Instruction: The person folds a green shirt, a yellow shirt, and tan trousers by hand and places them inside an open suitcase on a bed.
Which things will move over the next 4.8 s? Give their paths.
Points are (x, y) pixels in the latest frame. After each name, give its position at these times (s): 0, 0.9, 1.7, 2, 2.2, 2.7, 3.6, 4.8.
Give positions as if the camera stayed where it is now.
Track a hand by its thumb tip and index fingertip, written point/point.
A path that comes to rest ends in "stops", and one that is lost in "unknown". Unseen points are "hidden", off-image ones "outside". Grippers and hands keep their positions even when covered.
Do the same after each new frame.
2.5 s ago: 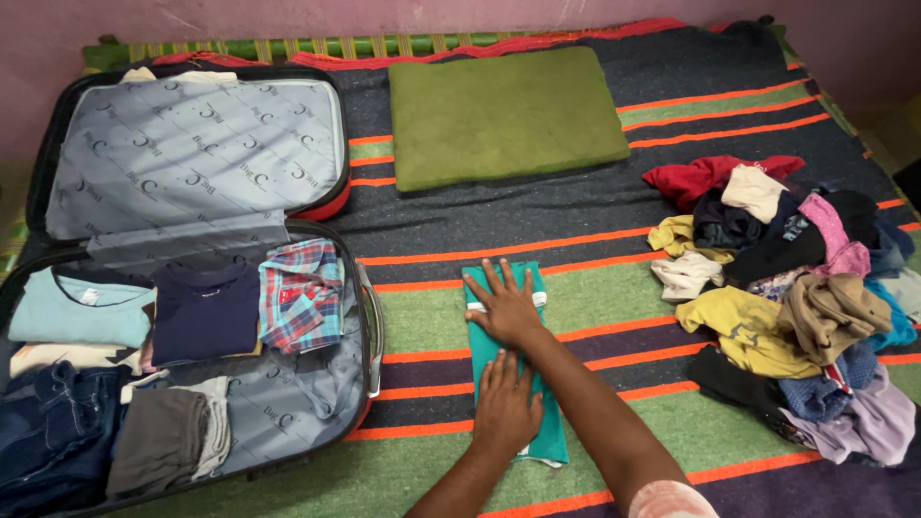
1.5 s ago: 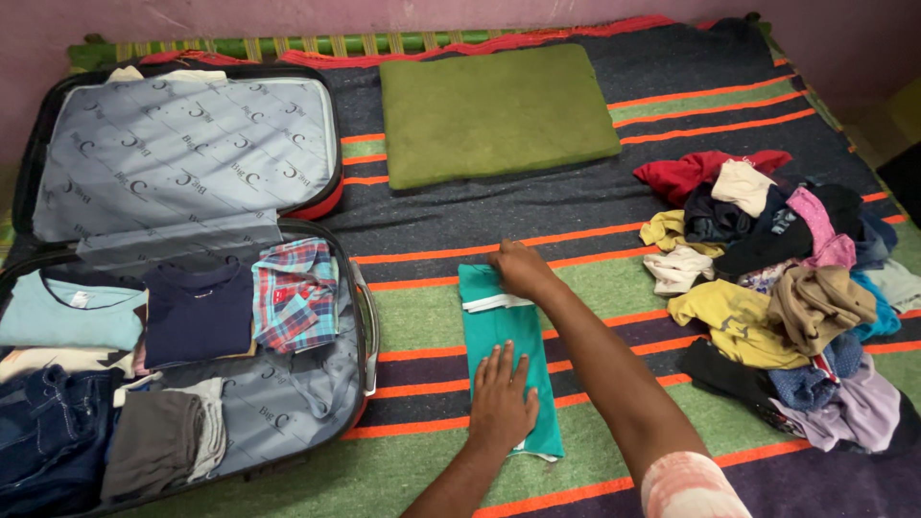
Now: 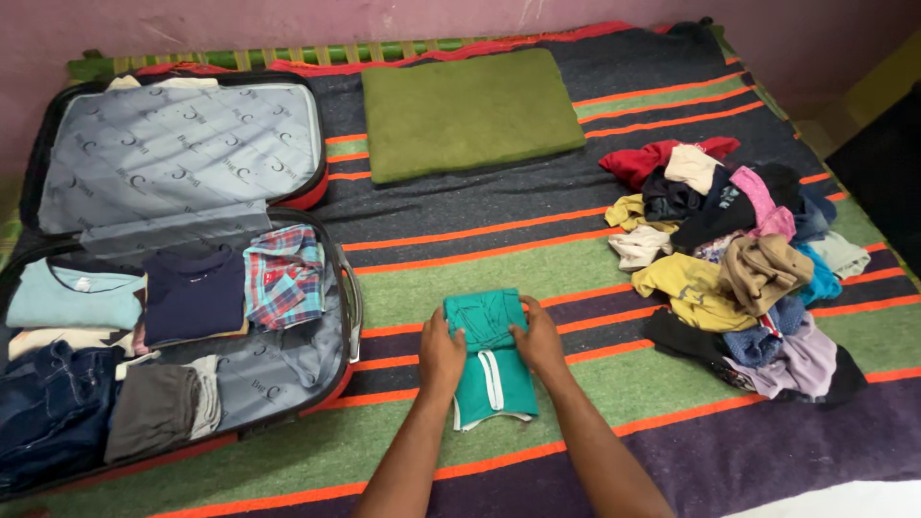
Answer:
green printed shirt: (489, 357) (489, 359) (490, 361) (493, 359) (492, 358) (497, 386) (493, 393) (330, 384)
left hand: (459, 330)/(439, 305) (441, 321)/(441, 317) (466, 320)/(434, 297) (467, 344)/(442, 318) (463, 348)/(454, 327) (458, 374)/(463, 363) (477, 393)/(433, 363) (277, 409)/(276, 379)
right hand: (511, 326)/(524, 295) (519, 312)/(522, 297) (493, 320)/(510, 290) (507, 326)/(527, 298) (514, 334)/(520, 309) (532, 372)/(525, 356) (514, 383)/(534, 345) (370, 385)/(377, 318)

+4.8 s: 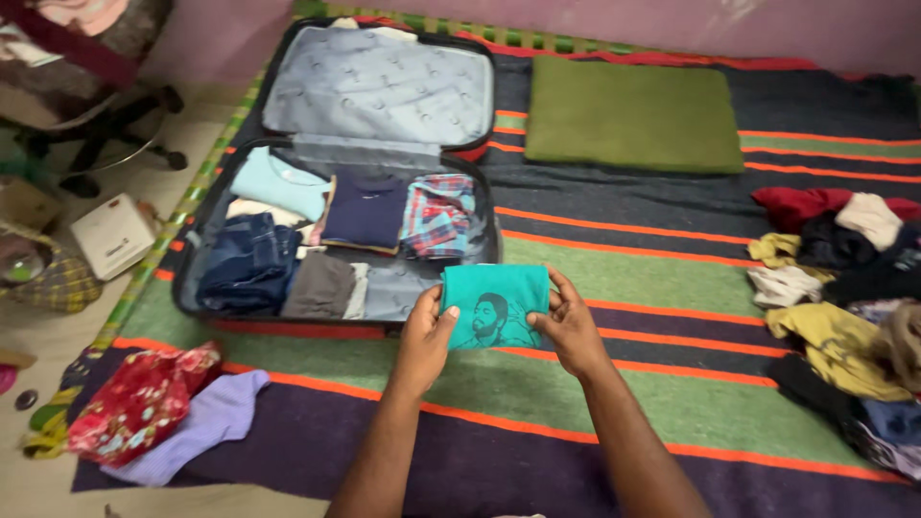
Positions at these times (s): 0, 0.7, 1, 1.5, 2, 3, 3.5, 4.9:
green printed shirt: (495, 305) (399, 225) (417, 284) (407, 222) (361, 192) (365, 195) stops
left hand: (455, 307)/(455, 285) (354, 226)/(347, 207) (387, 279)/(371, 253) (375, 242)/(378, 226) (373, 237)/(358, 214) (370, 251)/(356, 226) (364, 247)/(359, 227) (623, 348)/(612, 309)
right hand: (528, 318)/(545, 265) (434, 239)/(443, 211) (439, 291)/(441, 257) (443, 236)/(440, 204) (379, 173)/(362, 157) (378, 217)/(364, 187) (578, 321)/(579, 293) (682, 363)/(679, 328)

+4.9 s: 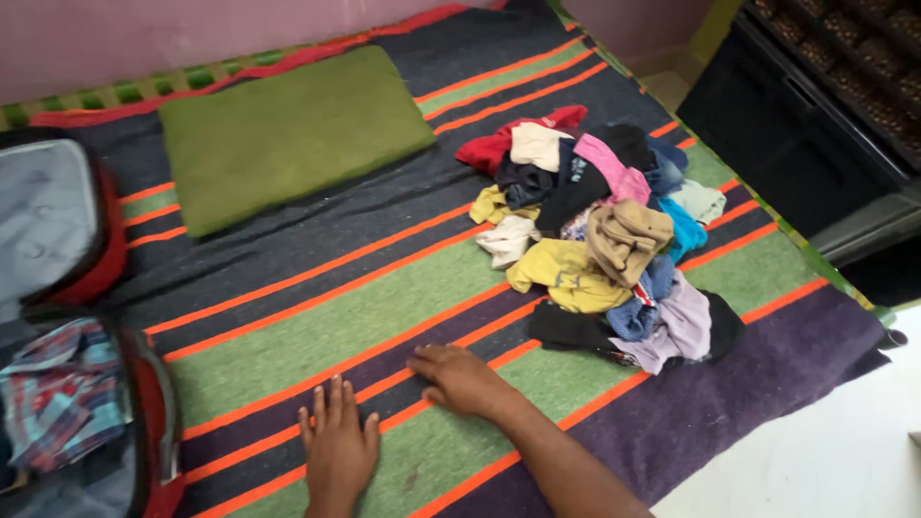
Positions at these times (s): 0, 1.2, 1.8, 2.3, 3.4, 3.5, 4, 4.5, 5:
yellow T-shirt: (566, 275) (507, 270) (368, 362) (391, 369) (360, 378) (362, 378) (362, 384) (351, 394) (363, 415)
left hand: (373, 417)/(343, 383) (350, 443)/(353, 418) (299, 430)/(281, 401) (321, 444)/(292, 417) (302, 463)/(284, 411) (303, 466)/(247, 419) (250, 457)/(226, 467) outside/(196, 515) (193, 464)/(182, 458)
right hand: (430, 397)/(412, 362) (491, 306)/(500, 269) (351, 417)/(335, 380) (396, 367)/(393, 355) (315, 473)/(322, 421) (332, 440)/(334, 414) (425, 370)/(415, 368) (433, 370)/(415, 359) (417, 328)/(418, 326)

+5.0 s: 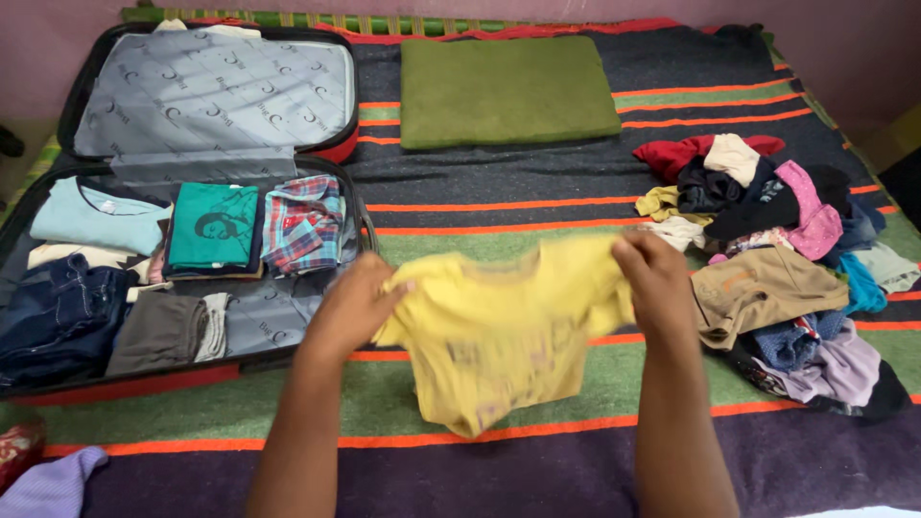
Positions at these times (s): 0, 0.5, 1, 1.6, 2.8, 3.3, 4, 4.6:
yellow T-shirt: (499, 328) (503, 181) (488, 236) (489, 242) (493, 284) stops
left hand: (412, 285)/(400, 281) (396, 249)/(408, 221) (429, 314)/(429, 287) (423, 310)/(431, 299) (413, 327)/(388, 299) (419, 332)/(412, 292) (444, 363)/(447, 353) (449, 369)/(445, 360)
right hand: (621, 246)/(616, 248) (626, 242)/(620, 238) (581, 301)/(575, 293) (584, 297)/(576, 291) (597, 319)/(607, 315) (604, 322)/(613, 294) (565, 388)/(555, 347) (573, 352)/(567, 348)

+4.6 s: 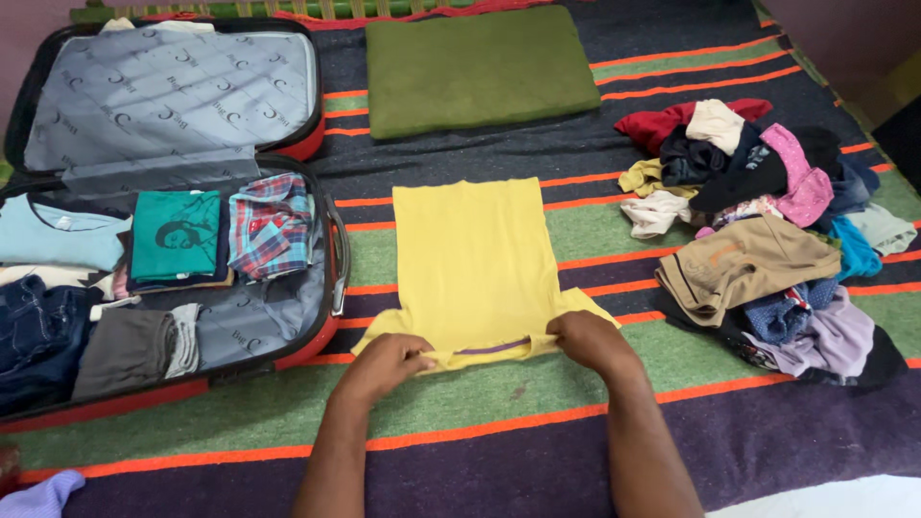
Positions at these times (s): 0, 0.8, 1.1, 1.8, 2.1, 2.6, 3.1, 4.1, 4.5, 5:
yellow T-shirt: (476, 273) (478, 284) (476, 282) (476, 281) (476, 279) (473, 290) (480, 297) stops
left hand: (432, 368)/(429, 358) (472, 326)/(450, 292) (473, 327)/(452, 293) (471, 327)/(450, 293) (476, 328)/(453, 291) (509, 385)/(514, 378) (470, 338)/(452, 302) (471, 334)/(455, 302) (404, 223)/(387, 200) (399, 180)/(388, 183)
right hand: (560, 342)/(554, 339) (520, 307)/(541, 271) (512, 281)/(516, 246) (602, 321)/(604, 299) (556, 306)/(561, 278) (487, 294)/(485, 260) (459, 238)/(473, 205) (521, 180)/(526, 164) (535, 179)/(547, 172) (536, 175)/(544, 180)

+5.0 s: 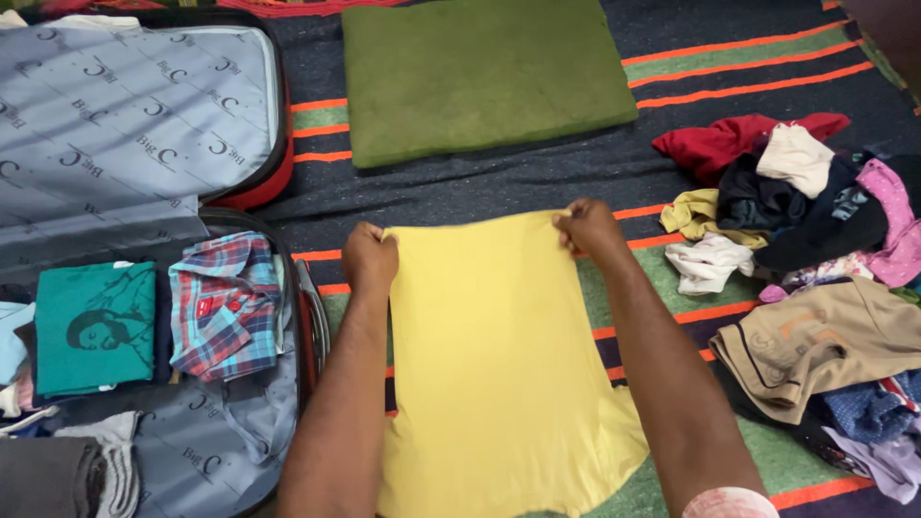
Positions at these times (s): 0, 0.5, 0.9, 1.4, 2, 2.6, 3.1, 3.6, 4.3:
yellow T-shirt: (494, 367) (486, 311) (482, 319) (481, 325) (481, 328) (496, 326) (496, 316) (516, 311) (527, 312)
left hand: (394, 236)/(382, 239) (452, 250)/(428, 216) (485, 365)/(450, 321) (444, 419)/(398, 388) (386, 417)/(368, 405) (407, 396)/(391, 371) (418, 270)/(407, 249) (435, 240)/(428, 200) (468, 254)/(467, 226)
right hand: (553, 220)/(561, 225) (500, 231)/(529, 183) (498, 338)/(518, 288) (516, 379)/(542, 338) (457, 421)/(458, 392) (448, 422)/(448, 394) (465, 429)/(454, 401) (513, 408)/(495, 366) (527, 398)/(518, 357)

